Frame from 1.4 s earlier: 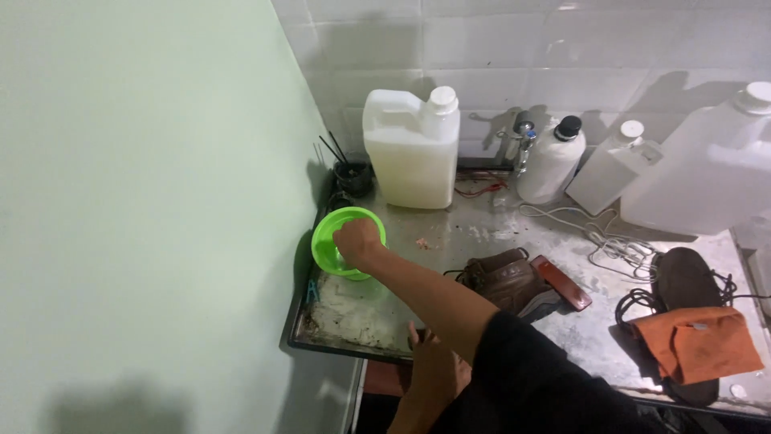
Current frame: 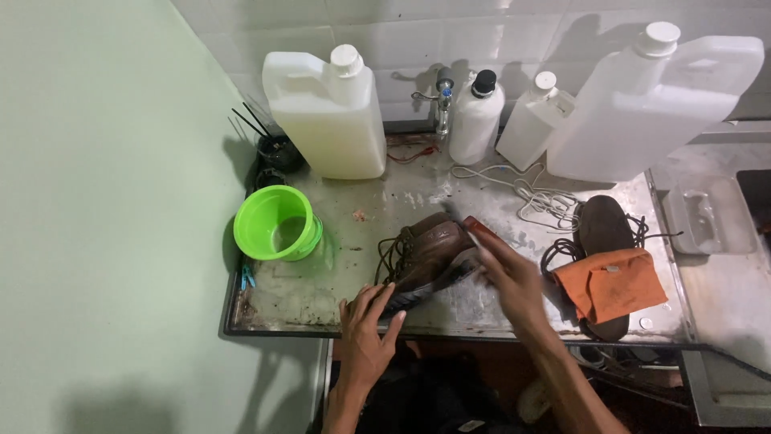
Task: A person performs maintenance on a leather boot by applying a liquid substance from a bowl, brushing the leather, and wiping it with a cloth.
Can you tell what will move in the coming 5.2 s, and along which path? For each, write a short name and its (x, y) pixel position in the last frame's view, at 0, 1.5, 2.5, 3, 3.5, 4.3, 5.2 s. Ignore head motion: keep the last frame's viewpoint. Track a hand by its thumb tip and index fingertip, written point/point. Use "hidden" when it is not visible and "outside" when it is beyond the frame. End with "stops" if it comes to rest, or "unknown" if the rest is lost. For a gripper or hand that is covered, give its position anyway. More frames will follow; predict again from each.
small black toothbrush: (463, 225) (441, 307) (450, 305) (458, 304) (459, 301) (444, 309) (463, 287)
left hand: (401, 316)/(395, 288) (416, 303)/(413, 283) stops
right hand: (484, 257)/(481, 235) (452, 326)/(447, 318) (460, 329)/(460, 323) (465, 326)/(465, 319) (462, 325)/(464, 317) (451, 327)/(451, 344) (472, 305)/(473, 304)

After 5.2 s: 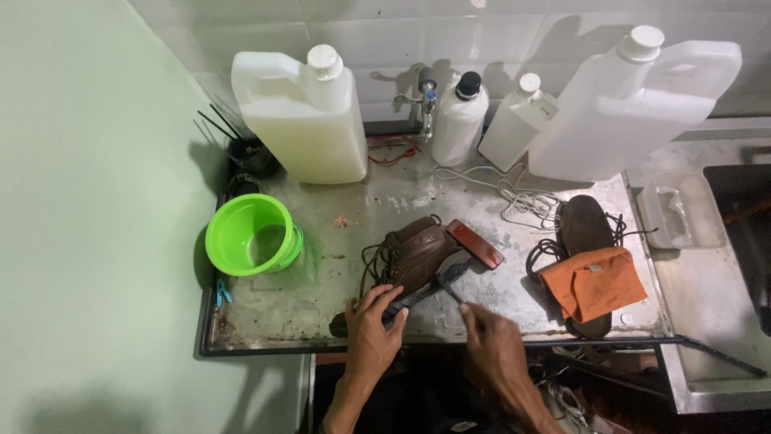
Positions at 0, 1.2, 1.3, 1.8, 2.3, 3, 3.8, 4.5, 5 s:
small black toothbrush: (453, 293) (453, 295) (438, 311) (438, 310) (452, 303) (440, 306) (443, 309) (611, 288) (718, 343)
brown leather boot with laces: (411, 266) (412, 267) (412, 267) (412, 266) (412, 266) (414, 264) (416, 266) (487, 231) (732, 206)
left hand: (405, 312)/(403, 289) (405, 313)/(402, 291) (406, 312)/(402, 291) (406, 311)/(402, 290) (405, 310)/(402, 289) (407, 311)/(405, 290) (404, 312)/(401, 291) (460, 293)/(453, 261) (635, 259)/(663, 220)
right hand: (463, 311)/(463, 309) (464, 315)/(459, 317) (444, 328)/(441, 324) (445, 331)/(438, 332) (463, 322)/(458, 322) (447, 326)/(444, 322) (447, 323)/(443, 324) (595, 315)/(595, 349) (688, 355)/(662, 385)

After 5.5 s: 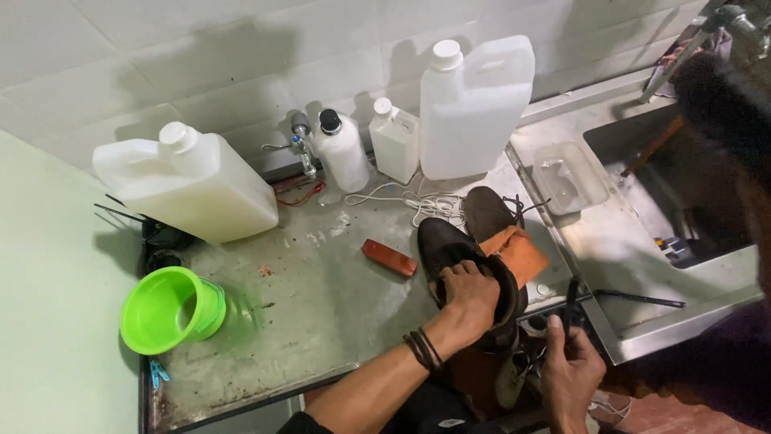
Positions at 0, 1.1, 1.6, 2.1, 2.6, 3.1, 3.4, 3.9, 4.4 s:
small black toothbrush: (569, 309) (417, 335) (410, 339) (430, 322) (413, 330) (412, 326) (411, 319) (406, 321) (451, 304)
dark leather boot without laces: (466, 277) (366, 319) (364, 318) (350, 333) (341, 337) (345, 334) (337, 334) (332, 340) (335, 341)
left hand: (487, 313)/(479, 278) (290, 314)/(304, 303) (355, 326)/(348, 316) (331, 354)/(324, 334) (344, 321)/(349, 323) (347, 320)/(348, 314) (345, 325)/(343, 318) (335, 330)/(333, 318) (336, 330)/(309, 309)
right hand: (557, 319)/(550, 347) (394, 347)/(425, 352) (388, 363)/(421, 364) (413, 345)/(441, 359) (396, 358)/(428, 366) (398, 353)/(423, 364) (403, 344)/(415, 361) (405, 339)/(408, 345) (460, 322)/(462, 320)

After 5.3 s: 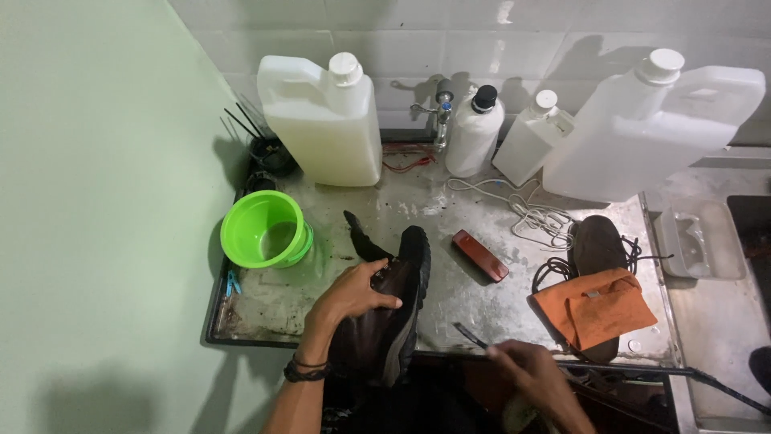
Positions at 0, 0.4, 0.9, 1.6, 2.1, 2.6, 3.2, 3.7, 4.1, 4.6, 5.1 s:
small black toothbrush: (472, 338) (440, 299) (452, 310) (454, 302) (450, 304) (445, 318) (561, 317) (657, 316) (396, 309) (443, 312) (493, 316)
dark leather boot without laces: (385, 311) (382, 314) (381, 320) (377, 321) (378, 319) (378, 322) (379, 320) (382, 322) (369, 337) (368, 331) (379, 321)
orange cloth: (596, 307) (596, 307) (596, 307) (596, 307) (596, 307) (596, 307) (596, 307) (597, 307) (430, 291) (434, 290) (458, 308)
left hand: (401, 304)/(384, 258) (418, 316)/(399, 261) (408, 339)/(419, 282) (406, 337)/(414, 281) (407, 337)/(415, 281) (409, 340)/(417, 284) (409, 339)/(417, 283) (405, 298)/(407, 274) (402, 289)/(411, 276) (400, 299)/(407, 282) (401, 293)/(410, 274)
right hand: (488, 351)/(486, 362) (452, 314)/(450, 323) (462, 330)/(459, 335) (466, 319)/(462, 321) (462, 321)/(459, 335) (457, 329)/(449, 354) (556, 295)/(562, 308) (629, 320)/(632, 329) (410, 325)/(416, 306) (438, 272)/(435, 276) (480, 336)/(486, 321)

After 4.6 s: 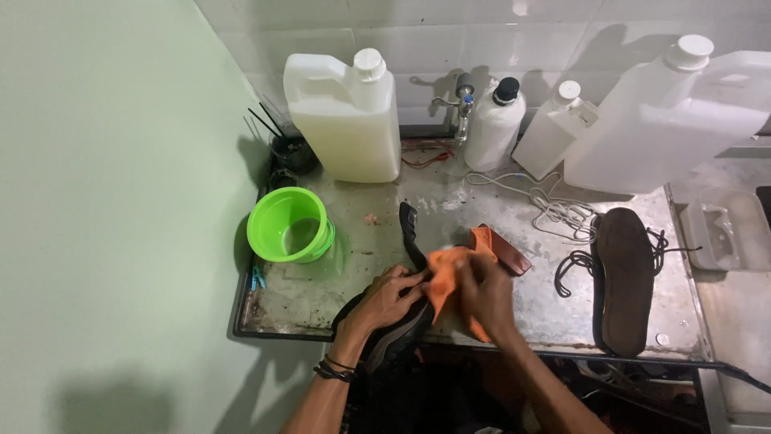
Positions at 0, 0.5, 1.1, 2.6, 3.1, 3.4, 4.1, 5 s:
small black toothbrush: (467, 302) (518, 305) (508, 271) (368, 245) (305, 223) (274, 211) (294, 219) (471, 297)
dark leather boot without laces: (392, 321) (403, 310) (401, 309) (397, 321) (400, 307) (396, 314) (405, 309) (405, 302)
orange cloth: (458, 280) (481, 297) (477, 304) (654, 304) stops
left hand: (423, 289)/(430, 273) (425, 283)/(433, 265) (431, 286)/(432, 266) (429, 289)/(419, 298) (419, 299)/(417, 273) (413, 295)/(405, 304) (417, 292)/(410, 292) (444, 303)/(437, 267)
right hand: (462, 261)/(459, 266) (505, 325)/(510, 310) (487, 289)/(495, 299) (394, 266)/(389, 248) (298, 210)/(300, 218) (287, 203)/(294, 210) (312, 228)/(309, 222) (487, 313)/(479, 312)

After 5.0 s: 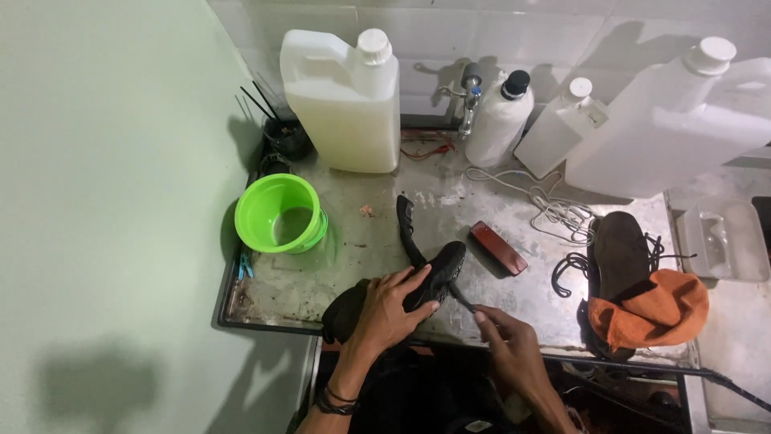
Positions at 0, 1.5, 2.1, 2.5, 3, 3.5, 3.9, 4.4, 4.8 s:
small black toothbrush: (463, 299) (456, 290) (460, 282) (452, 295) (462, 282) (464, 275) (450, 283) (460, 280) (450, 287)
right hand: (479, 316)/(470, 314) (464, 309)/(461, 303) (468, 301)/(469, 291) (460, 313)/(462, 305) (473, 299)/(473, 292) (473, 289)/(470, 284) (462, 302)/(460, 296) (472, 296)/(468, 294) (457, 304)/(459, 306)

